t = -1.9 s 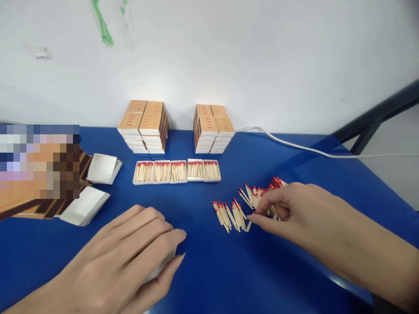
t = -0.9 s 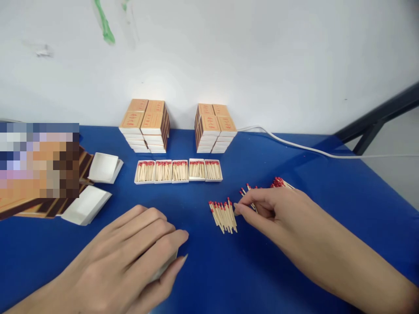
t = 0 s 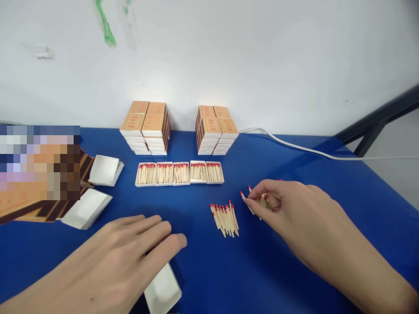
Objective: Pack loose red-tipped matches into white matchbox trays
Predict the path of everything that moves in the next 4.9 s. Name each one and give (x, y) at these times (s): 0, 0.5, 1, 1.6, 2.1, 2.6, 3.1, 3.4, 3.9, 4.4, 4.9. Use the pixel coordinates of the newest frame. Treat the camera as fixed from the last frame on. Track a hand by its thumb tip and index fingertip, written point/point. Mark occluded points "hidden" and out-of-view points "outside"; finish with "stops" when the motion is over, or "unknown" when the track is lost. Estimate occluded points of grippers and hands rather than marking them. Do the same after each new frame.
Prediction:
white matchbox tray: (163, 290) (176, 283) (177, 285) (178, 288) stops
left hand: (164, 281)/(185, 239) (178, 280)/(192, 248) (181, 281)/(193, 245) (183, 284)/(194, 247) (185, 284)/(195, 246) (182, 294)/(193, 250) (181, 295)/(192, 251) (180, 287)/(195, 247) (179, 292)/(195, 251) (178, 290)/(196, 249) (177, 285)/(195, 247)
right hand: (247, 196)/(253, 204) (236, 207)/(242, 220) (255, 191)/(259, 195) (242, 193)/(248, 201) (248, 209)/(259, 219) (246, 203)/(252, 213) (241, 199)/(248, 205) (241, 200)/(248, 210) (241, 211)/(249, 223) (240, 196)/(249, 208) (246, 198)/(255, 220)

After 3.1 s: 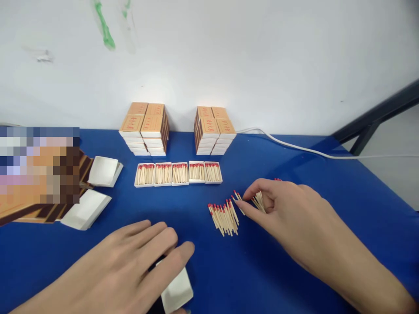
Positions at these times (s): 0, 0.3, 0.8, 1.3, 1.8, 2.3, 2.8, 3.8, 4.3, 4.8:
left hand: (181, 293)/(192, 250) (179, 286)/(194, 246) (179, 290)/(194, 250) (178, 288)/(196, 248) (177, 284)/(195, 246) (180, 286)/(195, 245) (183, 291)/(194, 247) stops
right hand: (239, 199)/(247, 204) (240, 200)/(247, 210) (240, 210)/(248, 222) (239, 195)/(248, 207) (244, 197)/(253, 219) (246, 200)/(254, 211) (247, 194)/(251, 201) (258, 198)/(260, 202) stops

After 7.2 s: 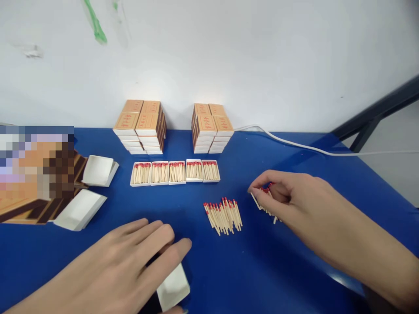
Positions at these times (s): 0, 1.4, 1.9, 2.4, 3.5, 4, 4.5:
left hand: (178, 295)/(190, 248) (177, 293)/(190, 246) (170, 280)/(189, 245) (177, 286)/(192, 245) (181, 294)/(191, 247) stops
right hand: (250, 189)/(255, 200) (258, 196)/(266, 203) (260, 197)/(263, 203) (259, 195)/(265, 204) (250, 194)/(251, 197) (243, 204)/(247, 214) (249, 201)/(255, 210)

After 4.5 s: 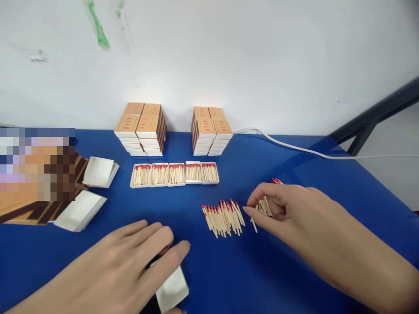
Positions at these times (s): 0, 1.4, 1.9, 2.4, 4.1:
right hand: (249, 203)/(254, 213) (247, 206)/(257, 216) (255, 201)/(257, 206) (257, 206)/(257, 216) (261, 196)/(268, 202)

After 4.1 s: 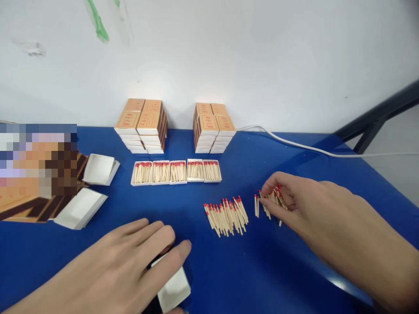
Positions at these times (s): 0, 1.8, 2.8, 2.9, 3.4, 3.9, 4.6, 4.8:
white matchbox tray: (173, 288) (175, 284) (183, 268) (183, 268) (183, 268) (182, 272) (178, 265) (178, 265)
pile of red-tipped matches: (226, 216) (226, 216) (219, 221) (218, 221) (216, 220) stops
left hand: (181, 295)/(192, 248) (175, 282)/(191, 248) (179, 295)/(198, 237) (182, 292)/(204, 236) (184, 293)/(197, 237) (178, 286)/(188, 245) (182, 267)/(178, 243) (181, 264)/(181, 241)
right hand: (264, 194)/(271, 201) (259, 199)/(264, 208) (237, 203)/(247, 220) (236, 203)/(246, 220) (209, 218)/(235, 214) (204, 226)/(225, 210) (218, 222)/(227, 213) (225, 206)/(234, 210)

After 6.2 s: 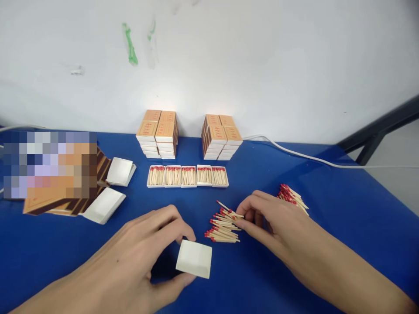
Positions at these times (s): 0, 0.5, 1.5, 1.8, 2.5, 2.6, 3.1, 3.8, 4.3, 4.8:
small bunch of red-tipped matches: (232, 215) (240, 206) (200, 256) (196, 253) (197, 255) stops
single red-tipped match: hidden hidden hidden hidden (164, 299) (170, 304) (174, 305) (195, 259) hidden hidden
left hand: (182, 257)/(196, 243) (184, 253)/(194, 245) (190, 255)/(201, 257) (190, 255)/(203, 247) (159, 300)/(159, 288) (164, 293)/(163, 306) (169, 293)/(163, 309) (188, 245)/(179, 264) (185, 271)/(199, 233) (193, 266)/(199, 248)
right hand: (237, 212)/(241, 225) (242, 208)/(244, 216) (202, 259)/(199, 257) (204, 277)/(193, 270) (219, 233)/(214, 230) (214, 237)/(211, 244) (205, 263)/(204, 273) (200, 265)/(197, 266) (207, 237)/(219, 249) (207, 242)/(205, 247)

